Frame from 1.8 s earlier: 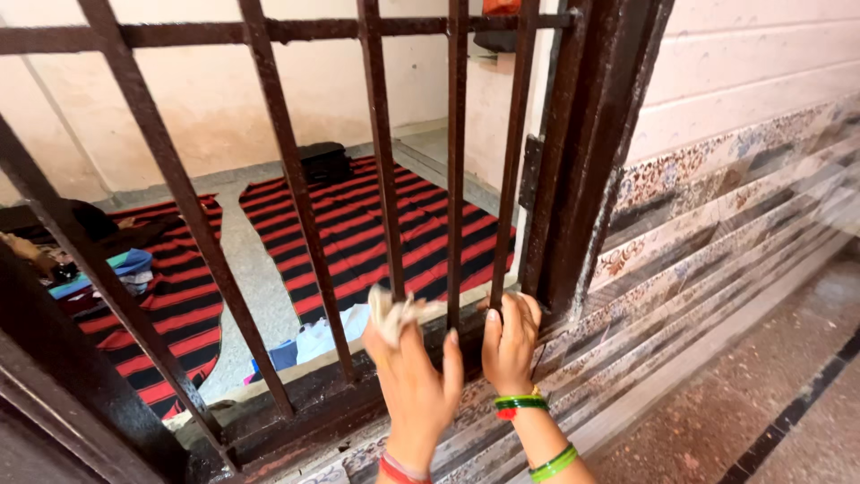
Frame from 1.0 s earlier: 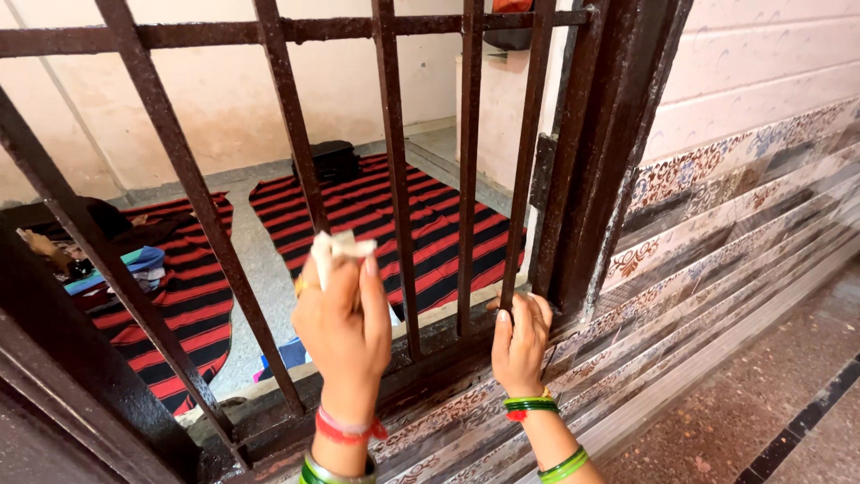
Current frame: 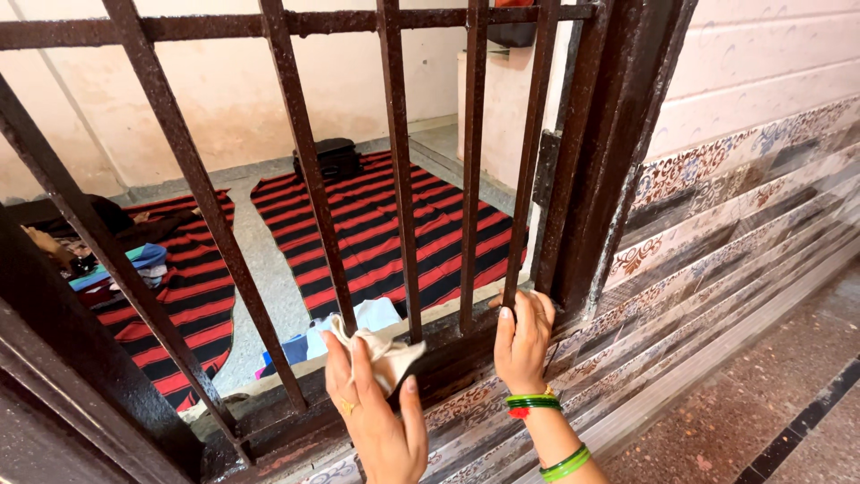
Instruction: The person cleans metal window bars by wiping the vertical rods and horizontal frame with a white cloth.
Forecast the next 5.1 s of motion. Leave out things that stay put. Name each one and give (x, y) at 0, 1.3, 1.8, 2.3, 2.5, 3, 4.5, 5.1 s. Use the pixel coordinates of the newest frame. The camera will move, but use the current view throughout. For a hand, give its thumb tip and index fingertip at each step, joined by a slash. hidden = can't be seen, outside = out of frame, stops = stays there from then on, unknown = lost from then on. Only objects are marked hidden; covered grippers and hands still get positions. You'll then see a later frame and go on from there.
white cleaning cloth: (380, 356) (370, 333) (290, 348) (222, 183) (247, 259) (297, 372) (136, 251) (219, 397)
left hand: (401, 380)/(354, 342) (376, 345)/(323, 300) (287, 361)/(259, 330) (233, 192)/(139, 146) (256, 272)/(184, 224) (305, 373)/(241, 349) (144, 280)/(0, 240) (237, 401)/(141, 382)

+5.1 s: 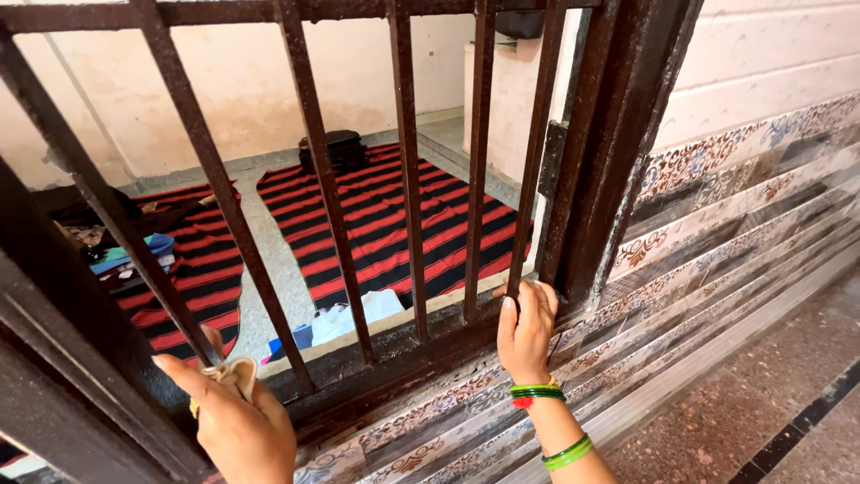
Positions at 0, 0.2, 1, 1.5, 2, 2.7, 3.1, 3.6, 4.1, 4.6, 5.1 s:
white cleaning cloth: (231, 378) (235, 388) (427, 434) (535, 345) (499, 341) (527, 291) (527, 294) (528, 311) (490, 315) (493, 319) (434, 345)
left hand: (248, 383)/(157, 362) (248, 394)/(166, 369) (424, 432)/(404, 407) (321, 347)/(296, 335) (326, 307)/(280, 269) (325, 305)/(269, 270) (323, 310)/(269, 271) (325, 314)/(270, 275) stops
right hand: (509, 297)/(506, 283) (506, 296)/(506, 280) (429, 459)/(432, 431) (544, 356)/(545, 340) (511, 354)/(506, 346) (530, 315)/(524, 289) (530, 314)/(526, 292) (541, 345)/(533, 318) (491, 335)/(486, 314) (502, 353)/(490, 319) (444, 346)/(425, 322)

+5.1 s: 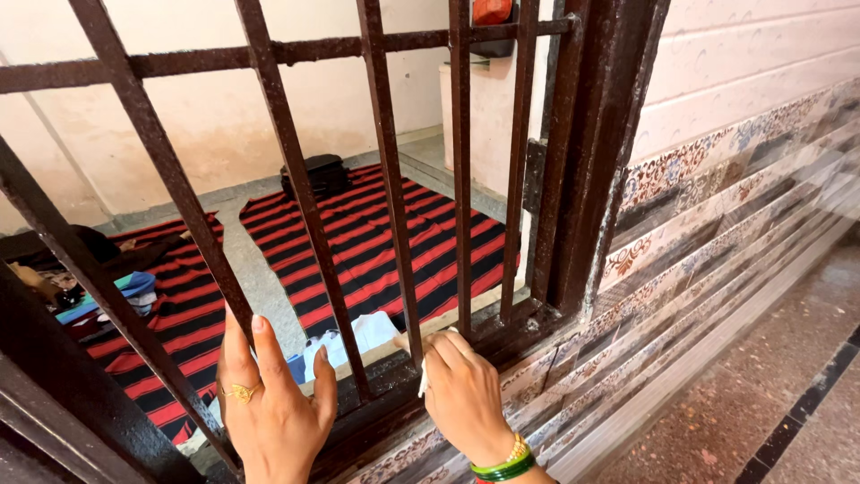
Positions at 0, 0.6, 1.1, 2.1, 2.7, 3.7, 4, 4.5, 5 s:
white cleaning cloth: (426, 370) (435, 358) (492, 394) (507, 348) (428, 384) hidden hidden (501, 335) (501, 348)
left hand: (317, 350)/(252, 317) (314, 350)/(254, 317) (316, 348)/(252, 316) (314, 347)/(252, 315) (315, 349)/(249, 317) (327, 358)/(224, 324) (302, 349)/(225, 303) (290, 354)/(250, 304) (343, 370)/(351, 338)
right hand: (436, 370)/(415, 347) (440, 383)/(424, 343) (503, 393)/(506, 382) (501, 364)/(503, 356) (423, 397)/(416, 396) (326, 446)/(357, 453) (297, 482)/(324, 477) (439, 368)/(471, 380) (479, 377)/(483, 344)

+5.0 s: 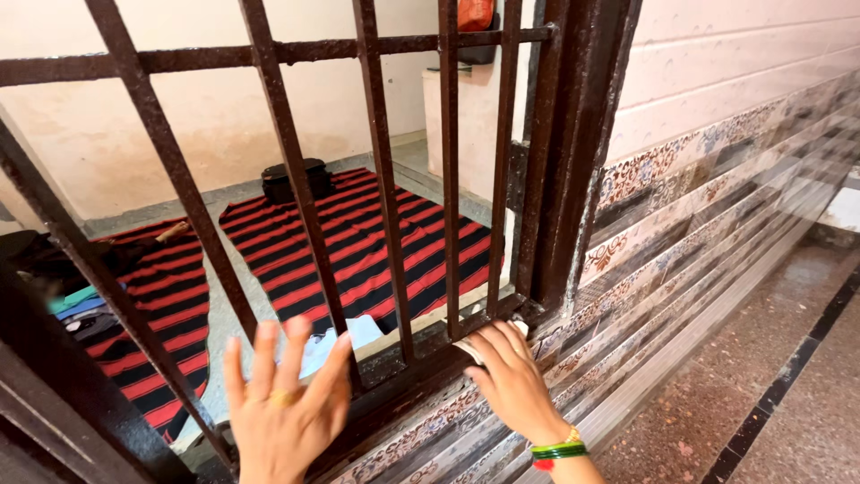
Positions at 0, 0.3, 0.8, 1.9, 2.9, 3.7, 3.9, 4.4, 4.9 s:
white cleaning cloth: (489, 342) (528, 337) (537, 313) (551, 316) (534, 196) (537, 235) (547, 131) (535, 169) (528, 262)
left hand: (337, 363)/(346, 329) (353, 359)/(360, 315) (353, 358)/(357, 317) (354, 358)/(356, 324) stops
right hand: (468, 371)/(471, 338) (536, 356)/(534, 333) (531, 348)/(535, 309) (549, 341)/(543, 310) (532, 208)/(527, 205) (525, 247)/(527, 231) (535, 146)/(538, 128) (532, 172)/(537, 173) (521, 264)/(525, 264)

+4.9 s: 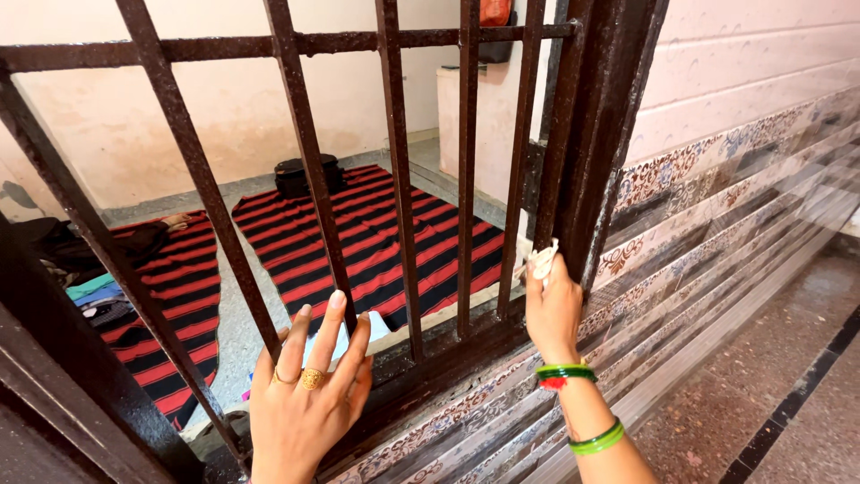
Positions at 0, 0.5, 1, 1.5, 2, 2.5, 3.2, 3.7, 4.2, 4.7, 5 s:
white cleaning cloth: (540, 262) (546, 239) (524, 103) (514, 184) (506, 257) (531, 288) (464, 154) (462, 257) (462, 301) (505, 389) (530, 369)
right hand: (533, 264)/(537, 264) (525, 261)/(551, 223) (513, 101)/(506, 101) (502, 185)/(499, 191) (495, 260)/(495, 261) (501, 304)/(527, 279) (457, 151)/(447, 168) (457, 264)/(447, 266) (458, 311)/(453, 309) (518, 378)/(499, 371) (538, 375)/(528, 354)

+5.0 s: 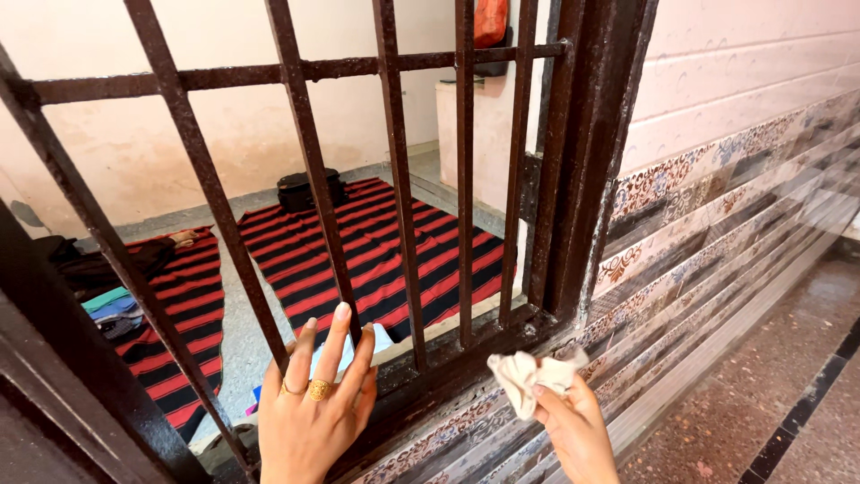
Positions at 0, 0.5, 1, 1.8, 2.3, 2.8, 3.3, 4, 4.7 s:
white cleaning cloth: (533, 378) (539, 425) (515, 351) (477, 373) (499, 353) (479, 370) (441, 379) (390, 387) (368, 394)
left hand: (364, 361)/(367, 327) (363, 363)/(365, 327) (361, 364)/(366, 326) (364, 363)/(369, 327) (362, 365)/(366, 327) (363, 365)/(367, 326) (364, 367)/(369, 327) (364, 372)/(369, 322) (328, 410)/(351, 342)
right hand: (542, 383)/(531, 362) (555, 381)/(531, 374) (527, 348)/(523, 315) (487, 360)/(480, 325) (505, 347)/(505, 326) (488, 367)/(492, 345) (448, 383)/(440, 354) (392, 400)/(383, 371) (324, 445)/(320, 404)

